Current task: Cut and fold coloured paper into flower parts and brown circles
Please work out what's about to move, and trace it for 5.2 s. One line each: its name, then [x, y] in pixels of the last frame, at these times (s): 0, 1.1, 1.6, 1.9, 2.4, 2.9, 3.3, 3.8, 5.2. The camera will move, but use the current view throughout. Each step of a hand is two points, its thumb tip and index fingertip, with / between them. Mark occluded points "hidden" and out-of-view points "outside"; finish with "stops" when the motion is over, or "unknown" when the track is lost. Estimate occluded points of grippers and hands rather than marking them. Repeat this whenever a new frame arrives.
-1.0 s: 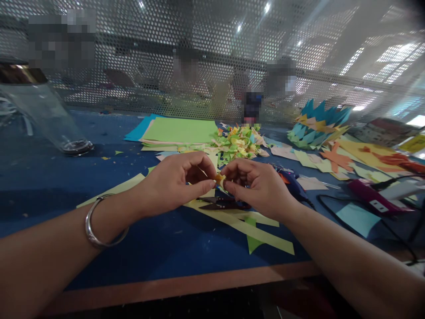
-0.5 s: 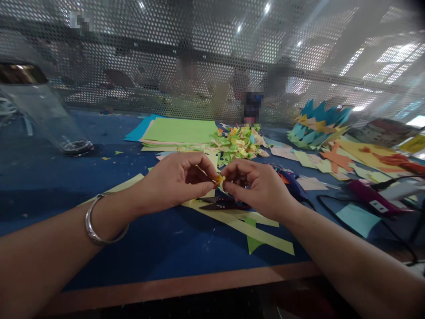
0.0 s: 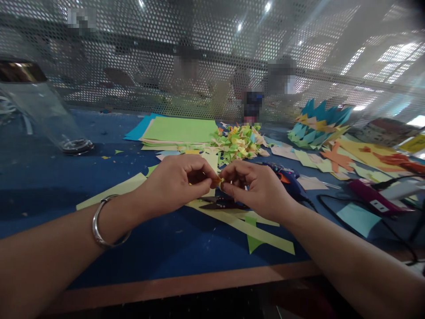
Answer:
small yellow paper flower piece: [218, 181] [218, 179] [216, 180] [215, 183] [210, 175] [207, 164] [206, 163] [213, 170] [216, 174]
blue hot glue gun: [290, 181] [290, 181] [290, 181] [290, 181] [284, 174] [281, 171] [308, 160] [309, 160] [280, 183]
left hand: [212, 182]/[216, 183] [213, 178]/[215, 181] [209, 183]/[211, 185] [208, 185]/[210, 188] [205, 176]/[205, 180] [202, 163]/[202, 165] [203, 162]/[201, 161] [205, 170]/[206, 169] [209, 172]/[209, 176]
right hand: [224, 187]/[222, 185] [226, 181]/[221, 181] [224, 182]/[220, 185] [223, 184]/[219, 190] [236, 173]/[233, 177] [288, 186]/[296, 183] [313, 172]/[314, 177] [321, 167]/[307, 170] [262, 200]/[269, 210]

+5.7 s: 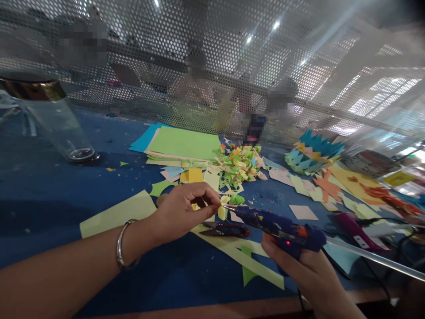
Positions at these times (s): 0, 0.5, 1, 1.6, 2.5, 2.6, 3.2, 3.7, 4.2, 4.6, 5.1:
small yellow paper flower piece: [223, 208] [223, 209] [224, 210] [213, 174] [194, 184] [194, 184] [195, 183] [194, 184] stops
blue hot glue gun: [282, 230] [280, 231] [283, 232] [294, 204] [281, 207] stops
left hand: [217, 206]/[217, 209] [217, 207]/[217, 211] [216, 207]/[218, 213] [209, 178]/[208, 174] [188, 186]/[191, 185] stops
right hand: [263, 240]/[266, 251] [263, 242]/[269, 252] [265, 243]/[266, 248] [288, 207]/[287, 217] [219, 210]/[219, 211] [208, 211]/[210, 209] [205, 205]/[206, 207] [211, 206]/[208, 208] [208, 208]/[209, 213] [205, 213]/[202, 213] [204, 210]/[203, 214]

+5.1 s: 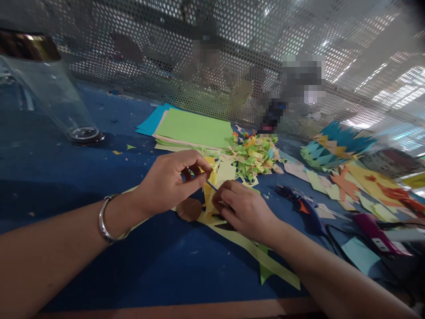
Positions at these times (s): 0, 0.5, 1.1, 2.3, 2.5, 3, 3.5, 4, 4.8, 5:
small yellow paper flower piece: [212, 175] [212, 172] [212, 174] [215, 172] [217, 171] [226, 187] [221, 181] [225, 186] [227, 188] [227, 189]
left hand: [205, 176]/[209, 175] [204, 173]/[208, 172] [205, 176]/[209, 173] [216, 175]/[210, 175] [218, 172]/[213, 171] [222, 186]/[222, 184] [218, 181]/[216, 178] [218, 189]/[218, 190] [222, 191]/[218, 192] [223, 191]/[219, 192]
right hand: [220, 202]/[218, 206] [221, 206]/[216, 204] [223, 199]/[222, 204] [228, 200]/[223, 197] [227, 199]/[228, 191] [232, 198]/[232, 194] [232, 195]/[231, 190] [241, 196]/[242, 191] [241, 197]/[241, 193] [240, 197]/[240, 194]

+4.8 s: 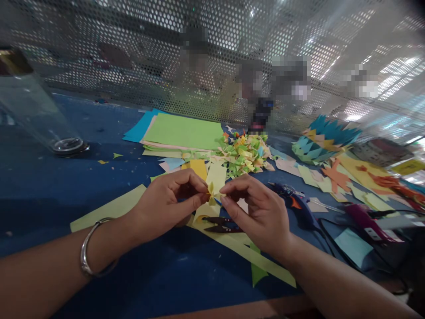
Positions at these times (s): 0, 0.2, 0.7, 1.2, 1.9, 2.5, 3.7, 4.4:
small yellow paper flower piece: [211, 192] [211, 193] [212, 194] [213, 195] [213, 195] [212, 187] [236, 180] [248, 170]
left hand: [207, 195]/[203, 197] [208, 196]/[204, 197] [209, 195]/[206, 197] [207, 199]/[205, 200] [208, 196]/[205, 198] [206, 187]/[199, 187] [181, 188]/[179, 189] [208, 186]/[205, 187]
right hand: [226, 200]/[224, 196] [225, 200]/[223, 197] [223, 202]/[222, 198] [223, 202]/[223, 199] [223, 200]/[223, 194] [218, 198]/[223, 193] [239, 176]/[242, 180] [253, 168]/[258, 174]

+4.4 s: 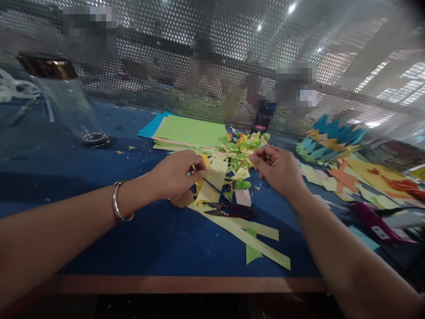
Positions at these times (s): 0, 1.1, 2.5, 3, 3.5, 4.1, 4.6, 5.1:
small yellow paper flower piece: [246, 159] [257, 155] [246, 158] hidden hidden hidden hidden hidden
wide pale yellow paper strip: [212, 182] [212, 182] [207, 105] [195, 132] [197, 134] [206, 140] [207, 145] [208, 148]
large brown paper circle: [181, 198] [181, 198] [181, 198] [181, 198] [182, 198] [199, 172] [205, 169] [206, 171]
left hand: [207, 171]/[206, 173] [231, 164]/[229, 158] [207, 122]/[207, 121] [197, 140]/[197, 143] [193, 138]/[199, 140] [203, 147]/[200, 152] [206, 150]/[204, 153] [215, 166]/[216, 156]
right hand: [250, 157]/[255, 163] [264, 149]/[267, 155] [249, 156]/[248, 161] [189, 210]/[191, 193] [187, 209]/[190, 191] [204, 185]/[205, 169] [210, 180]/[211, 167] [213, 180]/[211, 167]

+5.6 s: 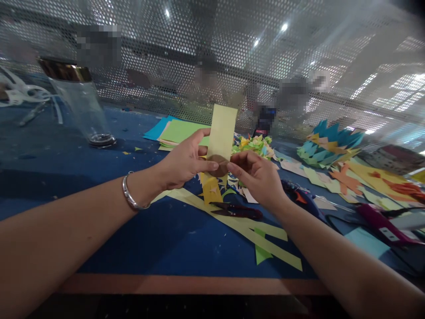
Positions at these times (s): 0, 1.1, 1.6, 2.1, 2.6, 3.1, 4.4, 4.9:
wide pale yellow paper strip: [221, 138] [215, 127] [219, 125] [231, 124] [239, 124] [243, 125] [244, 125] [248, 130]
large brown paper circle: [218, 166] [213, 153] [217, 155] [222, 158] [226, 161] [227, 163] stops
dark thread snips: [238, 211] [237, 209] [248, 170] [250, 165] [251, 160] [253, 160] [247, 165] [245, 168]
left hand: [224, 167]/[222, 133] [220, 154]/[214, 154] [223, 155]/[218, 153] [227, 159]/[221, 159] [232, 162]/[226, 162] [233, 163]/[227, 165] [233, 163]/[228, 164] [233, 168]/[227, 167]
right hand: [229, 167]/[232, 164] [235, 215]/[242, 210] [239, 170]/[248, 175] [245, 156]/[247, 170] [239, 163]/[240, 164] [240, 162]/[242, 167] [244, 160]/[246, 180] [243, 162]/[245, 182]

